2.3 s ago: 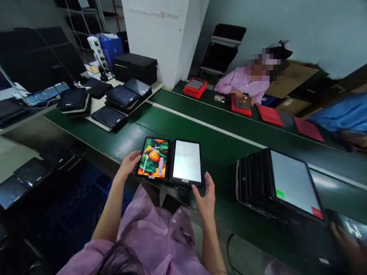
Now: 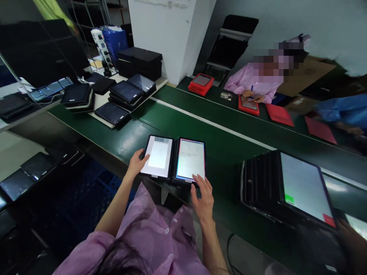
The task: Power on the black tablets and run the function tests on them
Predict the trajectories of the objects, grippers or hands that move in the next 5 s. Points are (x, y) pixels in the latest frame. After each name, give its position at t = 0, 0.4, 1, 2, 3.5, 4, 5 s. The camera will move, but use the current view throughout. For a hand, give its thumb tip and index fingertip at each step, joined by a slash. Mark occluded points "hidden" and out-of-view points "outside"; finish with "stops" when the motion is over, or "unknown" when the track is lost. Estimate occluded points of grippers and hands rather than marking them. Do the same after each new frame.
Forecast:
left hand: (148, 155)/(144, 150) (151, 164)/(146, 147) (150, 162)/(145, 150) (146, 164)/(143, 155) (145, 159)/(144, 153) (151, 169)/(140, 155) (146, 169)/(139, 155)
right hand: (193, 186)/(192, 177) (197, 191)/(197, 180) (193, 188)/(192, 179) (176, 174)/(175, 164) (195, 180)/(196, 171) (201, 166)/(201, 158) (196, 164)/(193, 158)

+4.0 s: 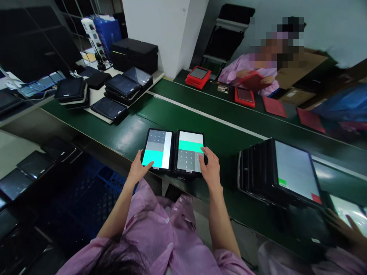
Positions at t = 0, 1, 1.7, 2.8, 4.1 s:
left hand: (152, 161)/(141, 149) (147, 162)/(140, 149) (147, 143)/(146, 139) (138, 154)/(141, 152) (145, 160)/(144, 151)
right hand: (201, 156)/(201, 148) (196, 155)/(193, 149) (182, 162)/(177, 155) (175, 163)/(165, 158) (171, 175)/(162, 178)

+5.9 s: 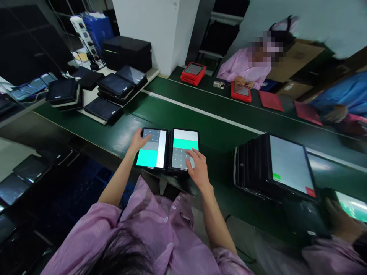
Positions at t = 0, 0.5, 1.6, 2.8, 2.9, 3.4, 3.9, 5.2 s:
left hand: (151, 135)/(143, 128) (158, 135)/(149, 123) (143, 162)/(138, 150) (147, 161)/(134, 147) (144, 159)/(135, 148) (140, 155)/(140, 152) (143, 134)/(144, 134) (141, 134)/(144, 133)
right hand: (187, 158)/(185, 151) (184, 156)/(180, 150) (198, 152)/(195, 145) (193, 150)/(191, 144) (197, 149)/(196, 143) (197, 149)/(197, 142) (190, 141)/(188, 136) (198, 146)/(200, 138)

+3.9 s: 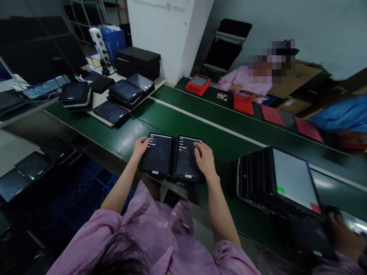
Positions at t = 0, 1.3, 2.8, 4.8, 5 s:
right hand: (195, 149)/(193, 144) (202, 154)/(204, 146) (196, 150)/(194, 144) (210, 170)/(207, 165) (221, 178)/(217, 173)

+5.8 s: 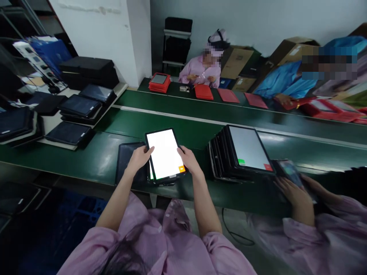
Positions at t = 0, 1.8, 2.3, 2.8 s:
black tablet: (165, 154) (196, 157) (197, 159) (196, 164)
left hand: (154, 147)/(149, 155) (195, 151)/(189, 153) unknown

